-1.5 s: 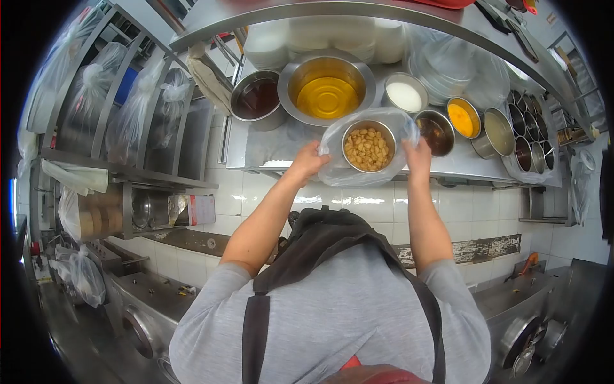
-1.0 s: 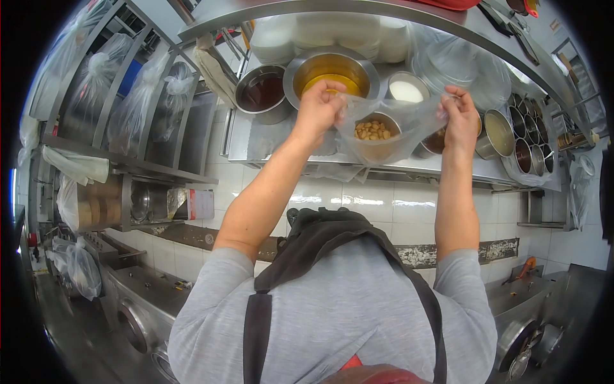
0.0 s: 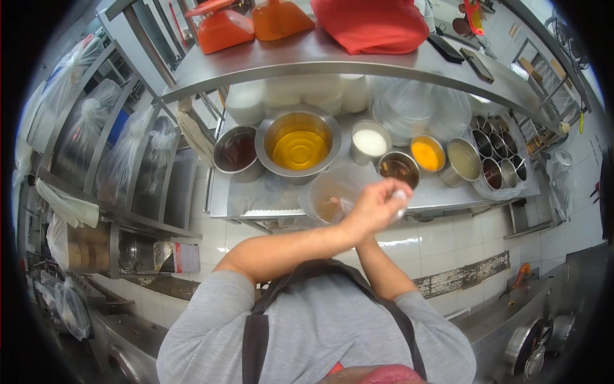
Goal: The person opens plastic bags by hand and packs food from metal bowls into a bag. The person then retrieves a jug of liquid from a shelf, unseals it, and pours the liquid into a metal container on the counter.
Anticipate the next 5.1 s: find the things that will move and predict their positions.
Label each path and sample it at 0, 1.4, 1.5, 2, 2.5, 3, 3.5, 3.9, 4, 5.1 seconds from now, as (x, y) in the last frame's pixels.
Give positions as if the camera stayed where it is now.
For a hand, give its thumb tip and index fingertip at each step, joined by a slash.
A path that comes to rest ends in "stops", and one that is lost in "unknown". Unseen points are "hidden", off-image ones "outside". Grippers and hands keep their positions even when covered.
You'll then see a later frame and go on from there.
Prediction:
clear plastic bag: (345, 192) (330, 226) (344, 216) (356, 205) (370, 216) (367, 233) (437, 268) (482, 260) (486, 259) (554, 200)
metal bowl of fried food pieces: (334, 199) (333, 227) (344, 218) (359, 208) (368, 220) (365, 240) (435, 270) (478, 262) (482, 262) (550, 205)
left hand: (406, 199)/(409, 194) (338, 223)/(347, 198) (338, 212)/(337, 199) (371, 182)/(362, 189) (377, 211)/(367, 215) (370, 232)/(363, 238) (448, 267)/(441, 268) (489, 271)/(483, 274) (493, 268)/(487, 271) (557, 202)/(553, 204)
right hand: (331, 201)/(350, 175) (336, 214)/(335, 208) (346, 210)/(344, 204) (354, 205)/(372, 184) (362, 211)/(363, 193) (365, 241)/(368, 238) (437, 272)/(443, 269) (479, 270)/(482, 268) (483, 268)/(486, 266) (552, 209)/(554, 206)

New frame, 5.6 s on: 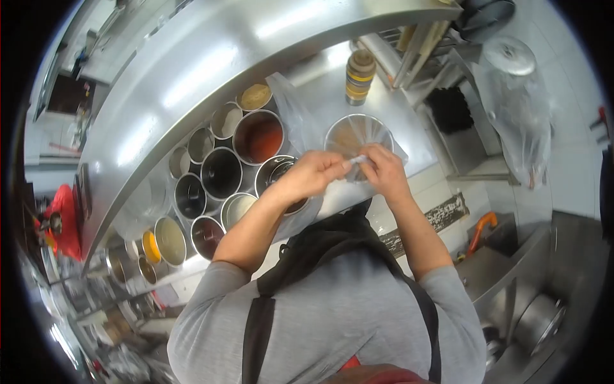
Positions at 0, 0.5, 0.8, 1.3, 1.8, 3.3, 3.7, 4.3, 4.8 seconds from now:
clear plastic bag: (359, 144) (347, 134) (343, 125) (348, 124) (351, 124) (354, 118) (353, 120) (362, 122) (364, 128)
metal bowl of fried food pieces: (359, 144) (356, 129) stops
left hand: (350, 166)/(338, 180) (328, 113)/(322, 120) (347, 126)/(345, 123) (361, 129)/(358, 116) (357, 141)/(355, 131) (365, 134)/(359, 126) (365, 135)/(361, 135) (358, 144)/(346, 128) (343, 173)/(340, 163)
right hand: (363, 161)/(364, 153) (359, 138)/(357, 132) (356, 124)/(352, 125) (357, 137)/(351, 135) (362, 129)/(362, 134) (366, 119)/(358, 124) (367, 125)/(359, 122) (385, 88)/(380, 80) (348, 29)/(351, 23)

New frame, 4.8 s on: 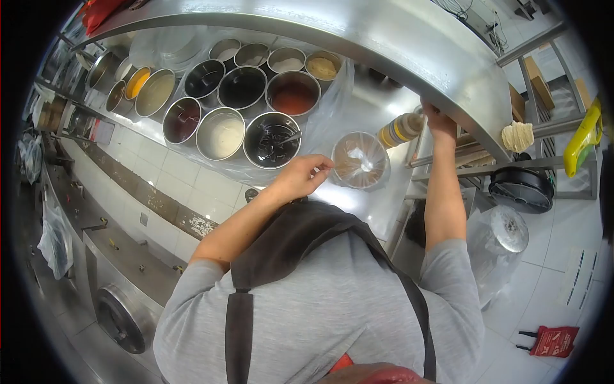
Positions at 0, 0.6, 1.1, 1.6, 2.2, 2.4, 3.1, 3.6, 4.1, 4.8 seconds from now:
left hand: (324, 173)/(329, 165) (411, 135)/(413, 118) (409, 137)/(409, 112) (347, 165)/(352, 145) (217, 199)/(221, 194) (168, 205)/(171, 200) (123, 213)/(125, 211) (117, 193)/(119, 192) (118, 202)/(120, 202) (156, 126)/(156, 123)
right hand: (430, 98)/(436, 97) (423, 111)/(424, 113) (416, 116)/(420, 115) (416, 123)/(422, 118) (236, 143)/(238, 136) (184, 165)/(186, 160) (133, 177)/(136, 175) (115, 161)/(117, 158) (108, 137)/(105, 130) (119, 125)/(117, 125)

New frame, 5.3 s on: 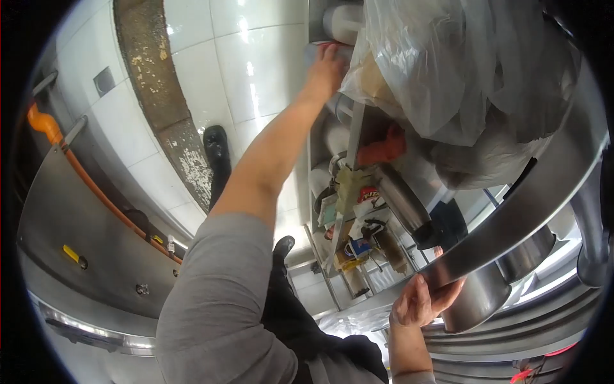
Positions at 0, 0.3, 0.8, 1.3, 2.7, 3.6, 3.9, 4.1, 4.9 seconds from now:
translucent plastic jug of dark liquid: (326, 56) (258, 92) (278, 300) (338, 358) (348, 346) (348, 346) (350, 347) (350, 348) (357, 346)
red jug cap: (331, 48) (289, 90) (320, 343) (365, 382) (364, 322) stops
small foil seal: hidden hidden hidden (358, 376) (362, 356) (360, 356) (367, 347) (361, 335) (362, 329)
left hand: (346, 74)/(345, 62) (262, 113)/(258, 102) (283, 340)/(279, 342) (343, 380)/(342, 383) (354, 362)/(356, 364) (353, 361)/(355, 363) (355, 363)/(358, 364) (357, 363)/(359, 365) (367, 361)/(369, 357)
right hand: (414, 284)/(417, 276) (417, 285)/(422, 276) (350, 357)/(361, 350) (362, 376)/(366, 382) (355, 322)/(358, 322) (362, 357)/(360, 354) (367, 348)/(365, 347) (363, 336)/(360, 335) (355, 333)/(358, 328)

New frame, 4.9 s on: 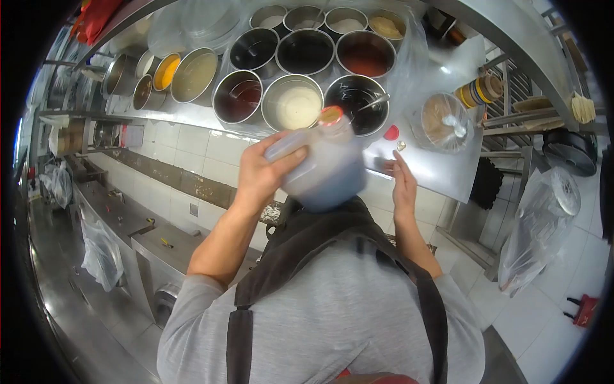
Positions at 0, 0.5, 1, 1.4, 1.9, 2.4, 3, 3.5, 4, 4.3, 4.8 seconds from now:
translucent plastic jug of dark liquid: (323, 165) (394, 161) (388, 137) (388, 139) (381, 131) (373, 124) (378, 123) (374, 120) (377, 121) (382, 123) (383, 132)
left hand: (304, 154)/(300, 142) (355, 130)/(361, 133) (343, 124)/(356, 128) (342, 125)/(355, 129) (337, 123)/(349, 126) (336, 124)/(350, 123) (333, 120)/(345, 121) (330, 118)/(343, 119) (332, 120)/(348, 121) (334, 121)/(349, 124) (332, 123)/(346, 126)
right hand: (401, 165)/(397, 152) (456, 164)/(431, 154) (451, 122)/(435, 127) (453, 125)/(436, 126) (429, 115)/(431, 115) (431, 95)/(414, 96) (444, 110)/(430, 105) (441, 97)/(421, 94) (447, 103)/(421, 93) (456, 115)/(430, 104) (459, 125)/(432, 112)

